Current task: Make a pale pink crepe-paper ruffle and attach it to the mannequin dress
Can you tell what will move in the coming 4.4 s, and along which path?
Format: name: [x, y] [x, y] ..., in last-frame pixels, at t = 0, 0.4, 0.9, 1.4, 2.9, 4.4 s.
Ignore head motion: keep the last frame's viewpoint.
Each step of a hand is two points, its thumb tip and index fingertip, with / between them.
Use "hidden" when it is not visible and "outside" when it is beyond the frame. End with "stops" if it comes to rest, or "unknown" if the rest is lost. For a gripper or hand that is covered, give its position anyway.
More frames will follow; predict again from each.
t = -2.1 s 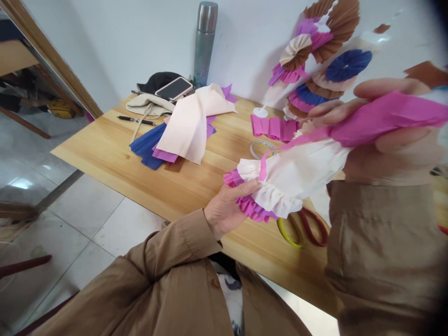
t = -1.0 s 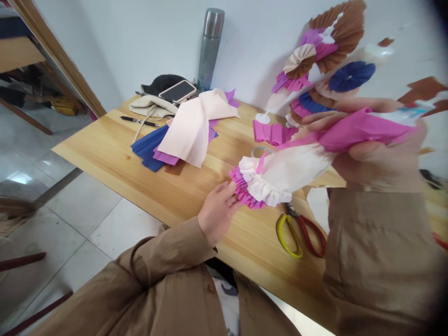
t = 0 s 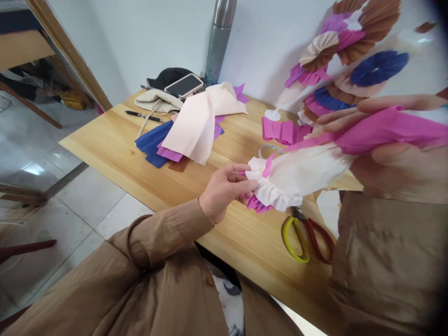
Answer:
mini mannequin in magenta and pale pink dress: [337, 146] [336, 146] [339, 146] [339, 146] [330, 138] [297, 136]
left hand: [256, 181]/[251, 173] [253, 188]/[245, 177] [252, 173]/[246, 174] [253, 175]/[248, 177] [245, 152]/[249, 148] [292, 150]/[289, 136]
right hand: [367, 155]/[367, 105] [364, 157]/[365, 105] [362, 157]/[368, 105] [364, 156]/[365, 103] [356, 124]/[363, 65] [407, 112]/[384, 66]

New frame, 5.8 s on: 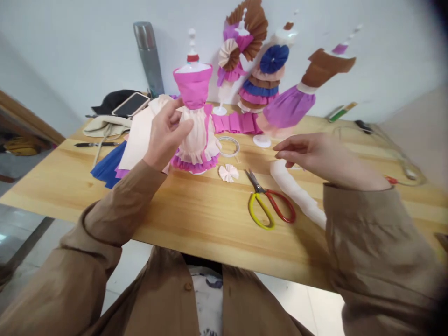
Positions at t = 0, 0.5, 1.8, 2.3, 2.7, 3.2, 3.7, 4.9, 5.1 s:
mini mannequin in magenta and pale pink dress: [194, 110] [202, 116] stops
pale pink crepe-paper strip: [298, 194] [298, 194] [298, 194] [298, 194] [300, 200] [282, 209] [263, 215] [262, 219] [262, 219]
thin white tape roll: [227, 147] [227, 147] [227, 147] [227, 147] [227, 147] [227, 147] [230, 147] [244, 175] [246, 175]
left hand: [197, 122]/[192, 104] [202, 130]/[199, 116] [181, 170]/[185, 191] [250, 252]/[227, 238] [250, 195]/[249, 201] [257, 197]/[249, 193] [227, 199]/[222, 207] [245, 200]/[243, 196] [242, 197]/[237, 203]
right hand: [276, 156]/[274, 155] [311, 172]/[305, 172] [264, 169]/[257, 170] [309, 163]/[305, 157] [283, 163]/[283, 163] [251, 181]/[247, 179] [249, 154]/[235, 152] [245, 186]/[249, 186] [246, 186]/[250, 184]

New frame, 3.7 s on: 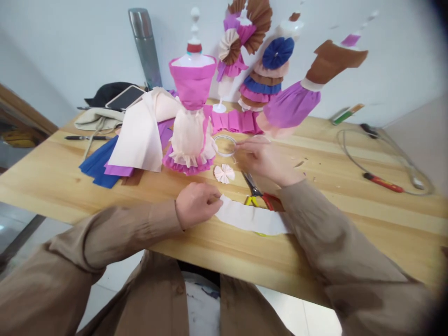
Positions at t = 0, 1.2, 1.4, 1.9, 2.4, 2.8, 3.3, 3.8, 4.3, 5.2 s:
thin white tape roll: [225, 146] [237, 176] [239, 175] [261, 159] [274, 156] [249, 172] [245, 186] [246, 195] [265, 198] [265, 191]
left hand: [218, 201]/[213, 209] [236, 203]/[235, 199] [233, 200]/[227, 206] [229, 196]/[235, 198] [249, 186]/[234, 185] [242, 182]/[241, 184] [236, 192]/[230, 197] [231, 194]/[225, 200] [232, 191]/[223, 192] [237, 188]/[230, 194]
right hand: [245, 155]/[231, 151] [236, 189]/[242, 189] [238, 188]/[243, 186] [261, 171]/[263, 171] [272, 166]/[274, 165] [248, 184]/[253, 181] [248, 198]/[255, 203] [251, 211]/[250, 209] [274, 194]/[255, 195] [291, 179]/[274, 185]

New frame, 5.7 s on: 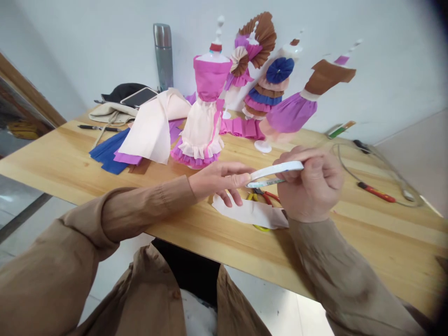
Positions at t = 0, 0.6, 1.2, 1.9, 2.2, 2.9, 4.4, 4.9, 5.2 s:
thin white tape roll: [275, 175] [257, 166] [257, 172] [257, 178] [254, 170] [257, 172] [271, 188] [256, 154] [258, 148]
scissors with red and yellow handles: [260, 194] [260, 194] [260, 194] [260, 194] [260, 194] [260, 194] hidden [361, 154] [319, 176]
left hand: [265, 184]/[255, 185] [248, 176]/[236, 182] [251, 186]/[239, 191] [246, 185]/[235, 191] [245, 177]/[235, 185] [249, 179]/[239, 187] [249, 193]/[250, 205] [237, 160]/[236, 173] [236, 157]/[237, 170]
right hand: [312, 157]/[288, 168] [276, 180]/[263, 170] [278, 186]/[273, 189] [276, 189]/[269, 192] [274, 182]/[273, 170] [288, 170]/[294, 174] unknown

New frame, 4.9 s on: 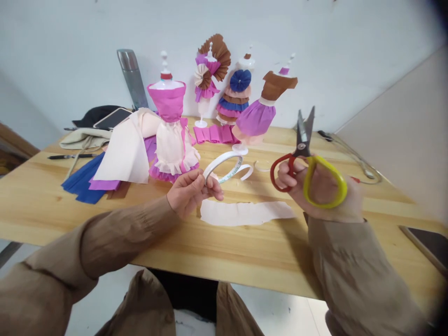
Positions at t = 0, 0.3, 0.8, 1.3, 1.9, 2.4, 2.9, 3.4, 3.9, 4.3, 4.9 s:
thin white tape roll: [223, 167] [222, 163] [224, 163] [226, 165] [231, 174] [228, 168] [228, 168] [234, 186] [231, 185] [229, 184] [225, 176]
scissors with red and yellow handles: [305, 159] [276, 183] [269, 194] [268, 194] [269, 196] [275, 188] [280, 182] [278, 181] [270, 181] [275, 183] [275, 184]
left hand: [206, 176]/[210, 187] [204, 174]/[209, 186] [205, 175]/[210, 185] [207, 176]/[210, 186] [209, 183]/[215, 195] [207, 178]/[213, 190] [207, 178]/[213, 188] [219, 188]/[218, 201] [218, 191]/[214, 201] [219, 192]/[214, 200] [218, 188]/[214, 193]
right hand: [313, 158]/[301, 166] [292, 184]/[255, 185] [284, 187]/[240, 203] [283, 186]/[235, 202] [269, 189]/[244, 203] [264, 183]/[252, 190] [279, 188]/[273, 182] [283, 182]/[277, 174] [270, 184]/[263, 179] [282, 190]/[276, 185] [276, 202]/[276, 205]

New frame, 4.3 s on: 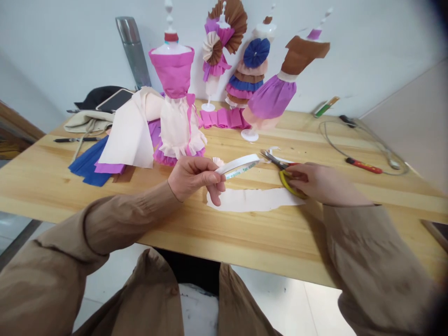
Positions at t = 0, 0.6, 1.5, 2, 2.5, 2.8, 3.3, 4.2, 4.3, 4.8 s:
pale pink crepe-paper strip: [256, 200] [252, 201] [277, 209] [281, 221] hidden [242, 225] [232, 209] [288, 215] [287, 215] [285, 211]
thin white tape roll: [237, 167] [234, 158] [238, 167] [237, 163] [233, 167] [231, 175] [226, 173] [223, 173] stops
left hand: [227, 175]/[220, 185] [226, 171]/[220, 177] [234, 182]/[224, 188] [233, 179]/[225, 186] [233, 180]/[223, 187] [224, 175]/[223, 184] [229, 182]/[229, 186] [229, 197]/[228, 191] [229, 197]/[228, 193] [229, 198]/[226, 196]
right hand: [292, 177]/[285, 173] [285, 190]/[285, 192] [302, 202]/[301, 193] unknown

